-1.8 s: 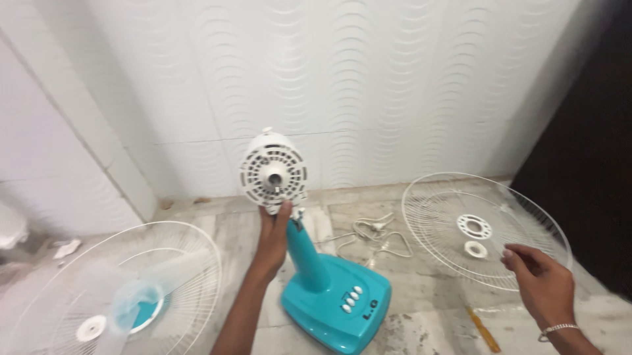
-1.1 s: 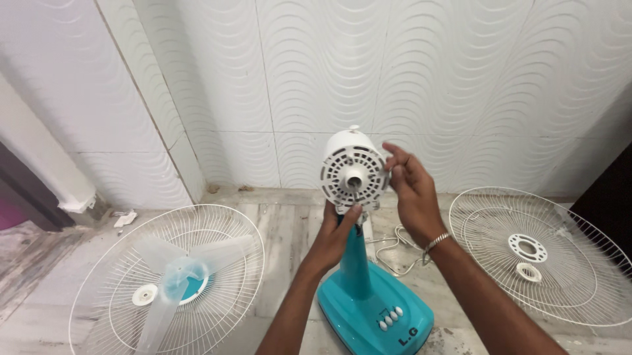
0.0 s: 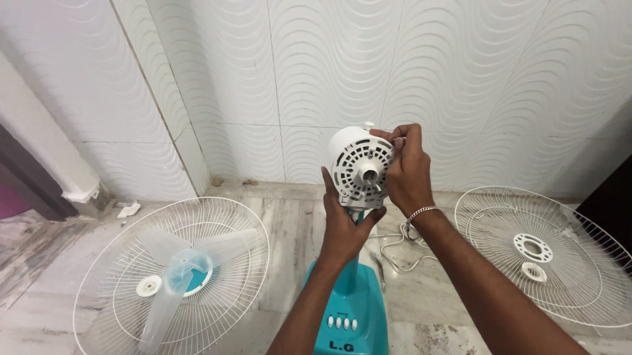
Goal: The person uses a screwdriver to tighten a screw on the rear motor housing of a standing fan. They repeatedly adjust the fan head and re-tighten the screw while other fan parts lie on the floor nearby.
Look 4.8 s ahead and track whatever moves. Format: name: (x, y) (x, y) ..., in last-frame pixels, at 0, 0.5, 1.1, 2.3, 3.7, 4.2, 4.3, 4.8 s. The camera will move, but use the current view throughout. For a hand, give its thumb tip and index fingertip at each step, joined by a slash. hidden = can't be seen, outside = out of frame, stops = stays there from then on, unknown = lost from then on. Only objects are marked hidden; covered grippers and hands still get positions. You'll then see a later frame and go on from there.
left hand: (383, 210)/(317, 171) (388, 206)/(325, 156) (391, 202)/(327, 153) (386, 200)/(322, 154) (386, 201)/(328, 158) (384, 199)/(329, 158) stops
right hand: (399, 137)/(394, 137) (398, 133)/(395, 133) (394, 134)/(393, 132) (371, 150)/(372, 139) (354, 179)/(357, 172) (354, 179)/(356, 174) (355, 179)/(358, 176) (351, 179)/(361, 177)

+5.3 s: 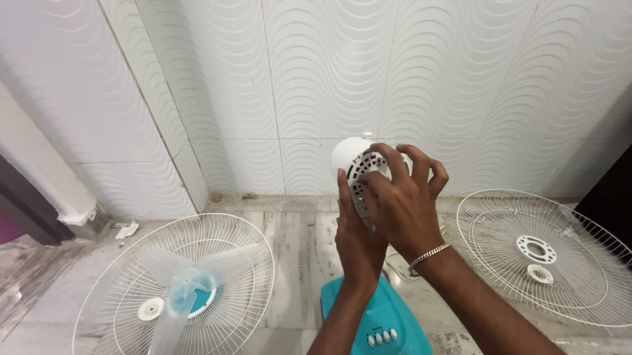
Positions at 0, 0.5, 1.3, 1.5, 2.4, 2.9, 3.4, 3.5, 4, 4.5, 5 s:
teal fan body with white motor housing: (367, 239) (367, 238) (371, 247) (374, 251) (375, 248) (372, 246) stops
yellow screwdriver: (546, 351) (546, 351) (546, 351) (546, 351) (531, 332) (499, 258) (469, 174) (457, 172) (385, 199) stops
right hand: (366, 189)/(368, 186) (363, 188)/(375, 182) (502, 268)/(508, 259) (530, 304)/(534, 300) (529, 346)/(535, 340) (496, 273)/(503, 263) (448, 174)/(450, 164) (432, 176)/(436, 158) (381, 213)/(378, 190) stops

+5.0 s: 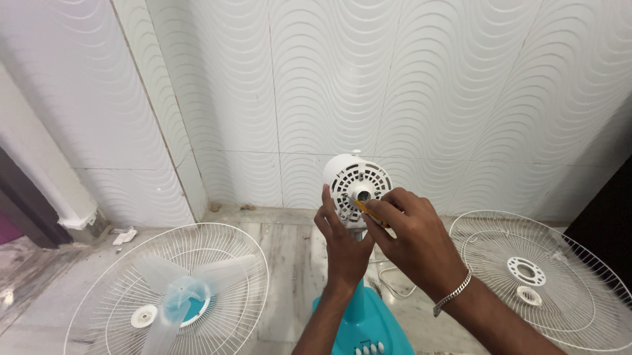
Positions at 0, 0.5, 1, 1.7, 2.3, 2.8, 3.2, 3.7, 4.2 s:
yellow screwdriver: (366, 209) (362, 207) (362, 207) (361, 202) (359, 203) (352, 206) (366, 206) (356, 202) (356, 204)
left hand: (376, 224)/(322, 186) (377, 223)/(322, 188) (376, 224)/(323, 188) (380, 224)/(322, 189) (378, 228)/(324, 188) (363, 228)/(350, 195) (378, 225)/(322, 188) stops
right hand: (368, 225)/(365, 204) (365, 221)/(368, 212) (351, 206)/(374, 216) (369, 217)/(369, 201) (374, 220)/(364, 199) (352, 213)/(368, 218) (370, 221)/(375, 206) (368, 219)/(365, 203) (366, 220)/(365, 204)

